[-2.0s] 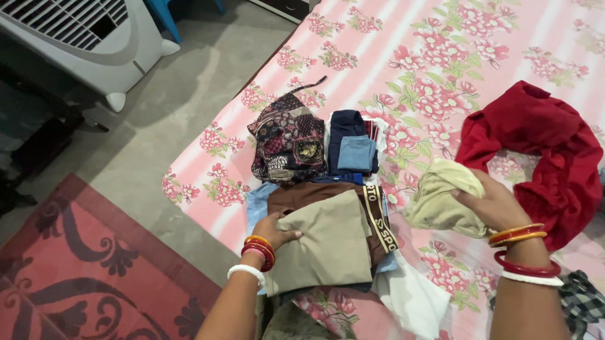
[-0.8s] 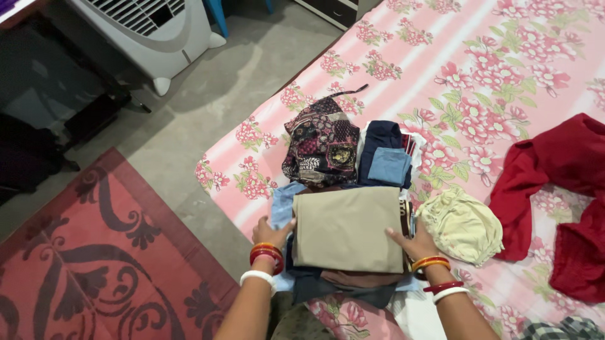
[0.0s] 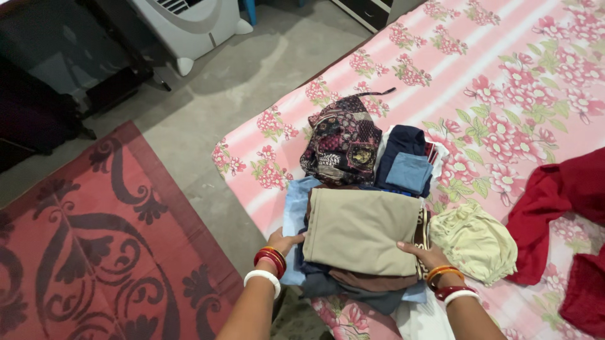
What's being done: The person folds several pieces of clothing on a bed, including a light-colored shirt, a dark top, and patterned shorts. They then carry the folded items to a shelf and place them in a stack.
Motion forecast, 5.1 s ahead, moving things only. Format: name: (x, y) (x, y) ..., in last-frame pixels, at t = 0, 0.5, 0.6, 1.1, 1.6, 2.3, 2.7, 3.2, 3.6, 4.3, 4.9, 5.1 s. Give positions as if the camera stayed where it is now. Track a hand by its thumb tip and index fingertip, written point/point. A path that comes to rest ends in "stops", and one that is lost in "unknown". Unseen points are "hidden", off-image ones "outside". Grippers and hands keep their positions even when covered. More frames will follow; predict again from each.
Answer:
folded beige garment: (362, 231) (345, 238) (335, 233) (115, 139) outside outside outside outside outside outside outside outside
brown underwear with lettered waistband: (371, 279) (353, 286) (343, 285) (168, 215) outside outside outside outside outside outside outside outside
folded royal blue garment: hidden (373, 179) (358, 167) hidden hidden hidden hidden hidden hidden hidden hidden hidden
folded dark grey shorts: (350, 291) (343, 305) (327, 305) (126, 259) outside outside outside outside outside outside outside outside
folded light blue jeans: (296, 222) (264, 230) (247, 228) outside outside outside outside outside outside outside outside outside
left hand: (304, 235)/(297, 229) (274, 249)/(275, 233) (253, 242)/(258, 226) (54, 246)/(63, 222) outside outside outside outside outside outside outside outside
right hand: (402, 246)/(407, 244) (396, 247)/(407, 225) (387, 236)/(395, 215) (203, 154)/(206, 154) outside outside outside outside outside outside outside outside

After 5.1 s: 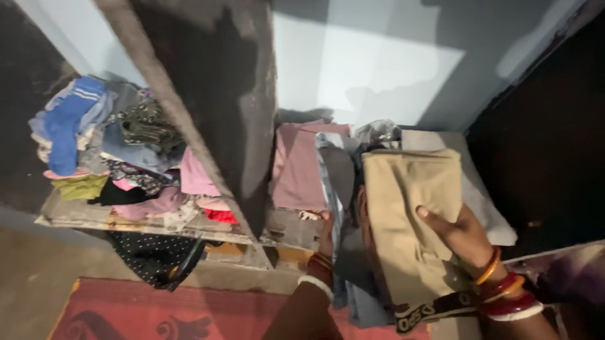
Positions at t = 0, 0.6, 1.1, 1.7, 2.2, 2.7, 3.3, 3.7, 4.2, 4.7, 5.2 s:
folded beige garment: (416, 222) (427, 188) (362, 182) (317, 184) (299, 190) (281, 181) stops
brown underwear with lettered waistband: (430, 307) (428, 239) (456, 211) (456, 211) (456, 211) (456, 211) (472, 172) (468, 178) (482, 176) (424, 195) (382, 140)
folded royal blue garment: hidden hidden hidden hidden hidden hidden (431, 205) (446, 204) (467, 202) (401, 184) (346, 124)
folded dark grey shorts: (348, 217) (382, 199) (386, 193) (396, 178) stops
folded light blue jeans: (338, 246) (407, 258) (418, 247) stops
left hand: (330, 216)/(349, 211) (357, 204)/(360, 207) (335, 196)/(353, 193) (310, 231)/(305, 207) (333, 223)/(326, 193) (399, 240)/(392, 217) (394, 241)/(389, 222) (389, 243)/(383, 225) (390, 241)/(384, 221) (410, 231)/(398, 169) (347, 142)/(361, 111)
right hand: (422, 210)/(419, 201) (443, 191)/(455, 187) (383, 151)/(379, 147) (325, 218)/(322, 197) (357, 203)/(358, 185) (403, 241)/(426, 203) (446, 206)/(452, 215) (431, 225)/(439, 208) (491, 216)/(492, 216) (449, 184)/(439, 176) (403, 133)/(398, 125)

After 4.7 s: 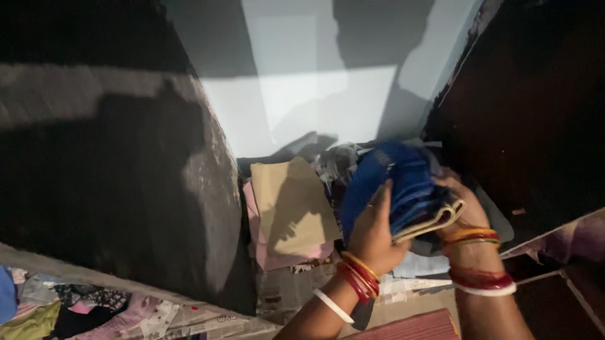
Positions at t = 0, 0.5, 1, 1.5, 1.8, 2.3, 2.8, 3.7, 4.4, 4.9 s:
brown underwear with lettered waistband: (437, 212) (374, 155) (346, 177) (361, 142) (360, 146) (377, 108) (372, 144) (378, 139) stops
folded royal blue garment: (392, 189) (328, 138) (319, 172) (323, 165) (324, 178) (316, 119) (338, 167) (363, 152) stops
left hand: (408, 233)/(387, 176) (332, 155)/(342, 124) (332, 188)/(338, 167) (333, 194)/(351, 174) (340, 208)/(347, 186) (334, 157)/(345, 136) (316, 205)/(316, 184) (302, 212)/(291, 187) (317, 205)/(318, 176) (395, 216)/(395, 189)
right hand: (435, 181)/(424, 174) (383, 138)/(376, 131) (362, 172)/(367, 155) (367, 164)/(367, 152) (360, 182)/(363, 176) (363, 135)/(360, 109) (350, 192)/(341, 171) (346, 215)/(339, 189) (356, 178)/(349, 158) (396, 193)/(413, 168)

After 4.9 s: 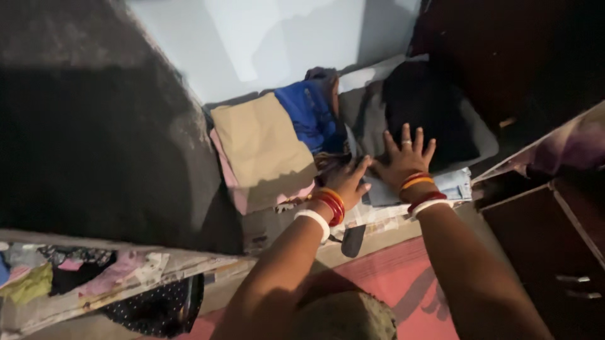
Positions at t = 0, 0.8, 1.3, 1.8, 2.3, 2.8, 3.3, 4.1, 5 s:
folded black garment: (430, 113) (420, 136) (409, 136) (299, 91) (296, 133) stops
folded dark grey shorts: (378, 123) (378, 123) (378, 123) (378, 123) (378, 123) (390, 136) (414, 130) (390, 149) (376, 127)
left hand: (368, 186)/(368, 157) (364, 191)/(355, 176) (273, 207)/(259, 176) (266, 208)/(261, 185) (274, 219)/(257, 186) (275, 220)/(258, 187) (277, 217)/(263, 185) (282, 218)/(261, 184) (275, 215)/(279, 199)
right hand: (368, 161)/(387, 131) (390, 172)/(407, 143) (446, 100)/(429, 93) (303, 137)/(295, 118) (345, 210)/(358, 156) (424, 155)/(425, 161) (430, 144)/(429, 146) (378, 208)/(356, 189) (376, 196)/(387, 162)

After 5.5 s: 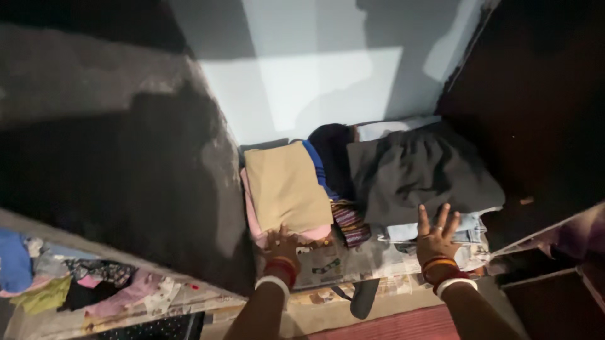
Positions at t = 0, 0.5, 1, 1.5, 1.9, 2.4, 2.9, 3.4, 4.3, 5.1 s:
left hand: (298, 264)/(296, 235) (303, 262)/(304, 230) (307, 266)/(307, 224) outside outside unknown
right hand: (424, 232)/(423, 208) (407, 238)/(413, 208) (362, 225)/(363, 198) (144, 316)/(119, 277) outside unknown

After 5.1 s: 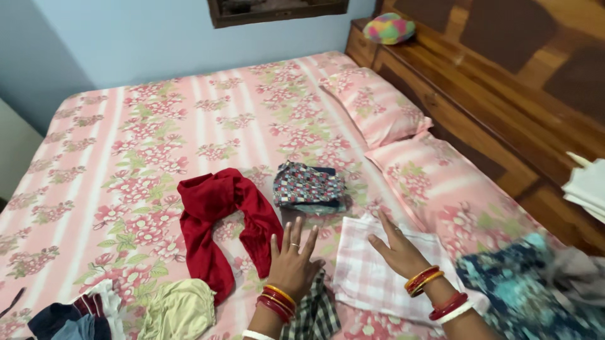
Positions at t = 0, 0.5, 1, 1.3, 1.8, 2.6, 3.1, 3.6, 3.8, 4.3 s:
folded stack with patterned shorts: (309, 187) (310, 186) (313, 196) (320, 203) (313, 209) outside hidden hidden hidden hidden
left hand: (321, 260)/(313, 224) (296, 189)/(277, 179) (290, 186)/(285, 188) (292, 193)/(296, 197) (260, 198)/(272, 194) outside unknown
right hand: (370, 238)/(381, 210) (344, 180)/(357, 179) (333, 186)/(337, 183) (340, 192)/(338, 193) (347, 201)/(343, 197) outside unknown

